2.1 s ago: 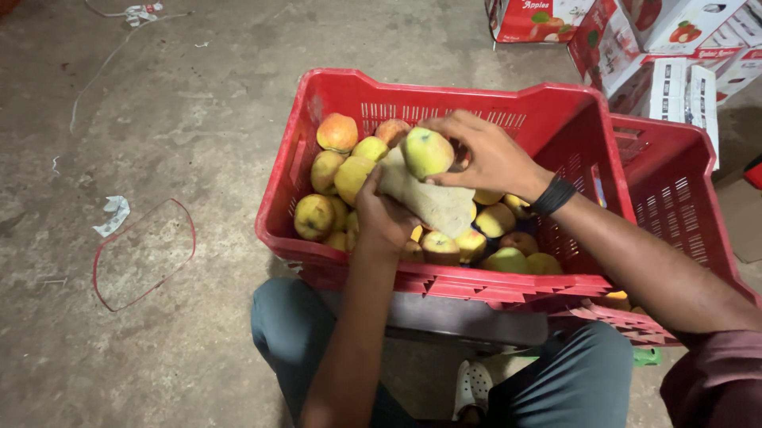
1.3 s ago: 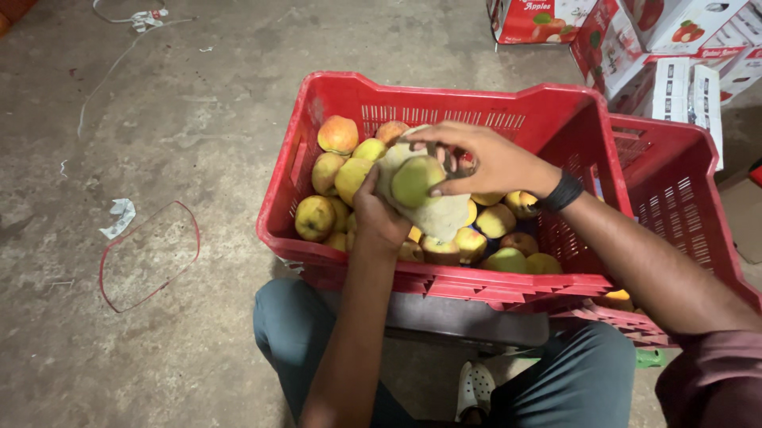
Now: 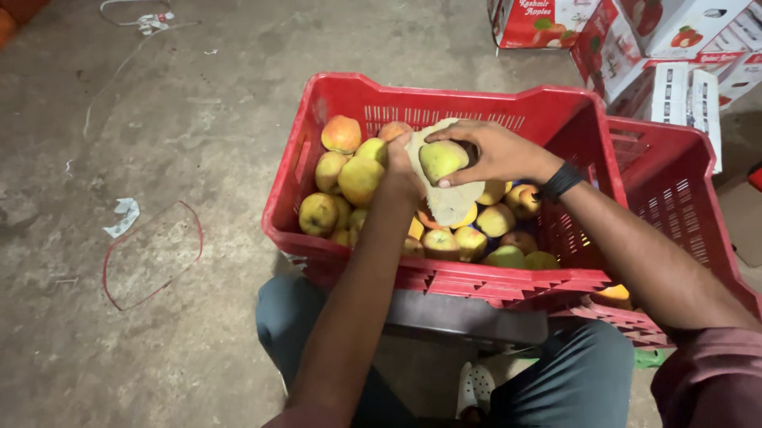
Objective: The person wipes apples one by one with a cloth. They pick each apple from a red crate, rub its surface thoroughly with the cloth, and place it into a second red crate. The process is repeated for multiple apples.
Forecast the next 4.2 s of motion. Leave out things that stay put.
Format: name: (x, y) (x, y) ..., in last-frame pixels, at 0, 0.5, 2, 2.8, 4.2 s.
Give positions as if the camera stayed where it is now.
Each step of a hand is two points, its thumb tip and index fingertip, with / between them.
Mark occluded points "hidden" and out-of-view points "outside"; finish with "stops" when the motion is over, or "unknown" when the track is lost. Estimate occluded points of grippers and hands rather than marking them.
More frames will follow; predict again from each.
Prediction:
beige wiping cloth: (446, 184) (447, 192) (443, 205) (448, 193) (443, 176)
green apple: (443, 162) (435, 160) (435, 176) (448, 138) (542, 78)
left hand: (406, 135)/(431, 127) (404, 149)/(429, 142) (395, 169)/(421, 160) (397, 163)/(424, 149) (392, 160)/(413, 147)
right hand: (445, 185)/(431, 138) (439, 180)/(447, 137) (451, 191)/(426, 156) (455, 171)/(442, 112) (532, 102)/(546, 49)

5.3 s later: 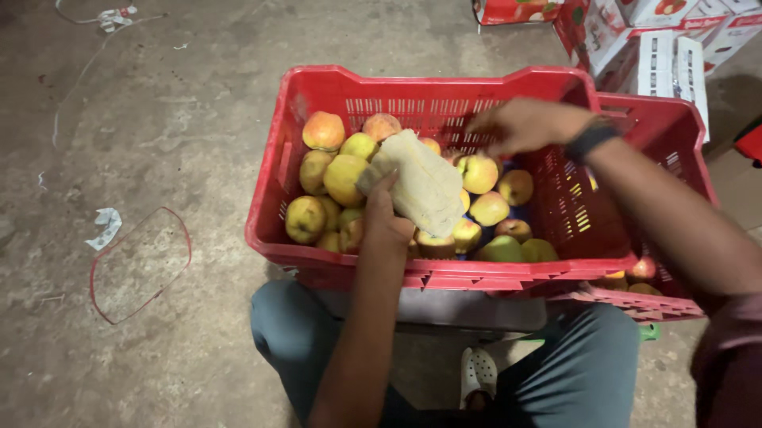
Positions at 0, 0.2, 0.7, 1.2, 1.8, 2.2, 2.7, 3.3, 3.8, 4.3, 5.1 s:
beige wiping cloth: (419, 182) (421, 184) (433, 200) (437, 210) (438, 194) (445, 206) (441, 207) (436, 197) (437, 197) (426, 191) (430, 195)
yellow apple with red blush: (477, 174) (471, 176) (429, 160) (419, 180) (420, 163) (423, 183) (431, 179) (437, 171) (429, 167) (434, 164) (423, 175)
left hand: (397, 170)/(405, 159) (400, 171)/(408, 158) (374, 170)/(403, 153) (374, 171)/(399, 156) (379, 174)/(405, 156) (384, 170)/(407, 156) (384, 174)/(408, 158) (377, 165)/(399, 145) (377, 169)/(402, 151) (372, 169)/(396, 145) (367, 172)/(392, 144)
right hand: (487, 158)/(465, 128) (473, 192)/(451, 172) (454, 142)/(433, 125) (430, 202)/(402, 156) (445, 168)/(425, 131) (429, 179)/(411, 158) (435, 191)/(407, 142) (442, 177)/(423, 129) (435, 153)/(432, 129) (436, 156)/(428, 153) (435, 177)/(419, 125)

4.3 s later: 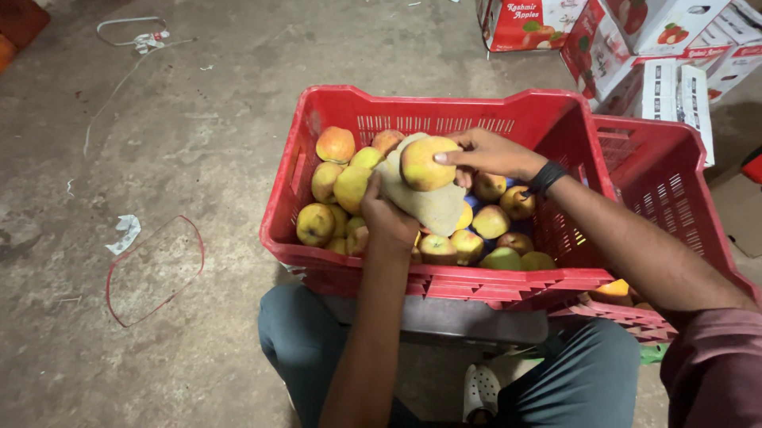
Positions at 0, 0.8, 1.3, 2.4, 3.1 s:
yellow apple with red blush: (430, 163) (416, 166) (417, 173) (419, 174) (423, 166)
right hand: (435, 161)/(429, 160) (433, 178)/(419, 131) (427, 160)/(420, 141) (431, 188)/(407, 155) (428, 183)/(415, 143)

